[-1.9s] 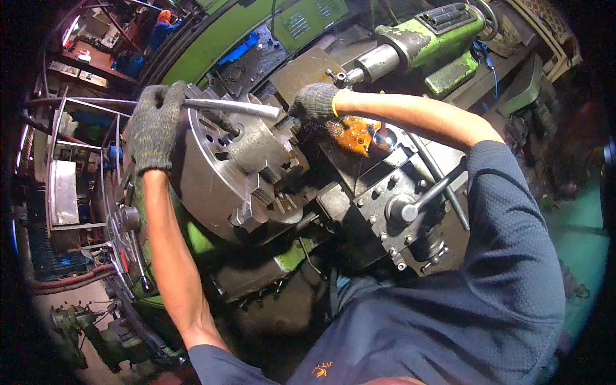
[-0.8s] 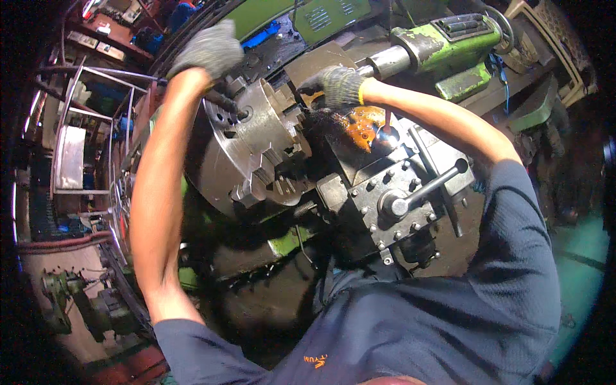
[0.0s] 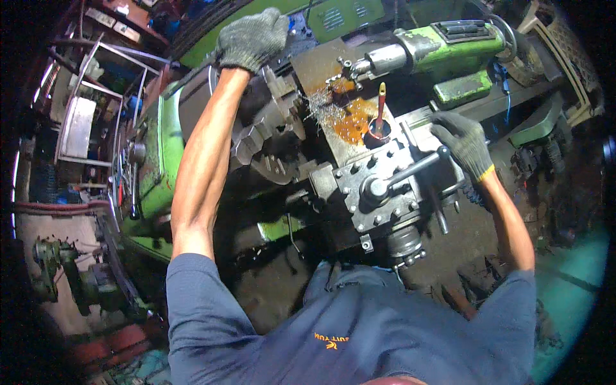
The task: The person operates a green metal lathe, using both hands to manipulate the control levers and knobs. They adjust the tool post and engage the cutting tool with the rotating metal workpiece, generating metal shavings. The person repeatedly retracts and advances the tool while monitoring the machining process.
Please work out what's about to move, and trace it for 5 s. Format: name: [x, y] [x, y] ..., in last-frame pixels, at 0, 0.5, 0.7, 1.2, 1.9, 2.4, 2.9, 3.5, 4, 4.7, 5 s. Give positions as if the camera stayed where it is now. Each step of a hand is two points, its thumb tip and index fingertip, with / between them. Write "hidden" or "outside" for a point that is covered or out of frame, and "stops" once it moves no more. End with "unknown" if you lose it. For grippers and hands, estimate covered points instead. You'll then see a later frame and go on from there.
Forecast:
T-handle chuck key: [236, 53] [227, 72] [228, 77] [239, 107] [237, 107] [238, 103] [232, 90] [219, 84] [217, 71] [219, 64] [221, 60]
steel extension pipe: [426, 177] [423, 167] [428, 161] [390, 96] [383, 50] [361, 47] [357, 37] [342, 30] [345, 15] [331, 90] [369, 67]
left hand: [288, 22]/[274, 21] [238, 69]/[233, 60] [241, 74]/[237, 65] [252, 97]/[246, 96] [255, 98]/[251, 94] [253, 96]/[247, 92] [259, 76]/[258, 69] [241, 78]/[232, 78] [250, 62]/[239, 55] [256, 64]/[255, 47] [252, 54]/[251, 43]
right hand: [437, 128]/[437, 120] [431, 208]/[433, 211] [446, 195]/[447, 199] [437, 123]/[444, 121] [436, 55]/[434, 36] [420, 44]/[413, 25] [394, 35]/[390, 26] [389, 31]/[395, 25] [397, 12]/[402, 4] [421, 124]/[440, 117] [445, 97]/[463, 92]

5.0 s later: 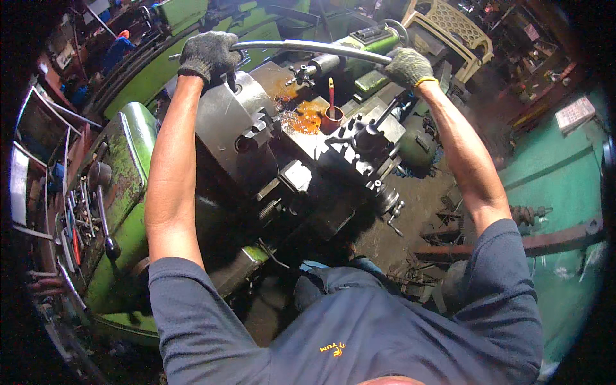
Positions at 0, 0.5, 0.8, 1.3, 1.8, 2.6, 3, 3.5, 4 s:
T-handle chuck key: [219, 51] [234, 53] [234, 69] [284, 160] [237, 282] [211, 285] stops
steel extension pipe: [342, 50] [399, 129] [389, 142] [399, 152] [396, 161] [388, 153] stops
gear lever with black ball knob: [104, 214] [104, 214] [104, 214] [104, 214] [104, 214] [104, 214] [107, 194] [113, 186] [113, 186]
left hand: [235, 55]/[229, 48] [227, 59]/[220, 56] [223, 76]/[219, 69] [255, 148]/[254, 140] [232, 275]/[223, 277] [99, 262]/[99, 251] [129, 183]/[135, 184] [264, 230]/[257, 226] [297, 266]/[292, 267]
right hand: [381, 66]/[389, 63] [398, 153]/[404, 158] [387, 163]/[390, 166] [395, 157]/[387, 158] [388, 154]/[383, 156] [394, 90]/[390, 85] [389, 85]/[385, 89] stops

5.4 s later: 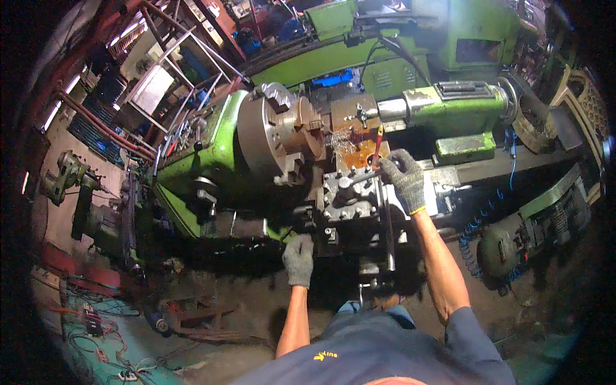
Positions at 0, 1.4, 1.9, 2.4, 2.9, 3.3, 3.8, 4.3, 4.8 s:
red-handled oil brush: [378, 144] [378, 144] [377, 144] [384, 136] [386, 143] [391, 134] [360, 105] [356, 109] [385, 145]
left hand: [309, 242]/[308, 240] [368, 187]/[357, 179] [367, 189]/[353, 180] [366, 189]/[348, 179] [367, 190]/[348, 181] [366, 190]/[352, 179] [369, 192]/[354, 182] [377, 188]/[359, 184] [370, 193]/[356, 181]
right hand: [383, 161]/[386, 163] [401, 144]/[403, 137] [372, 149]/[372, 142] [377, 136]/[378, 133] [381, 156]/[376, 149] [386, 140]/[383, 136] [364, 103]/[367, 103] [363, 106]/[366, 102] [385, 146]/[386, 144]

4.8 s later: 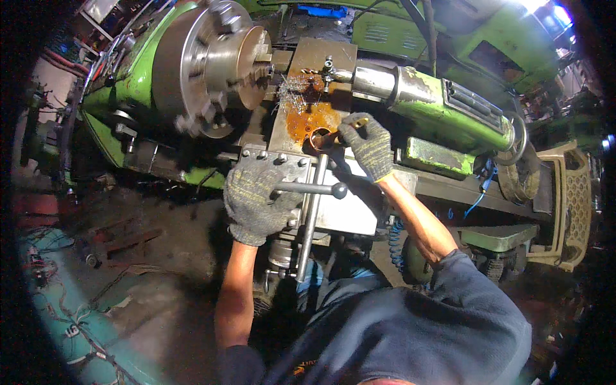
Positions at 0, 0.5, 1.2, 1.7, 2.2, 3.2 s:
red-handled oil brush: [343, 132] [311, 61] [296, 60] [294, 57] [292, 58] [343, 81]
right hand: [343, 127]/[346, 123] [312, 59]/[315, 55] [300, 58]/[302, 54] [295, 56]/[296, 54] [295, 55]/[297, 50] [355, 78]/[363, 76]

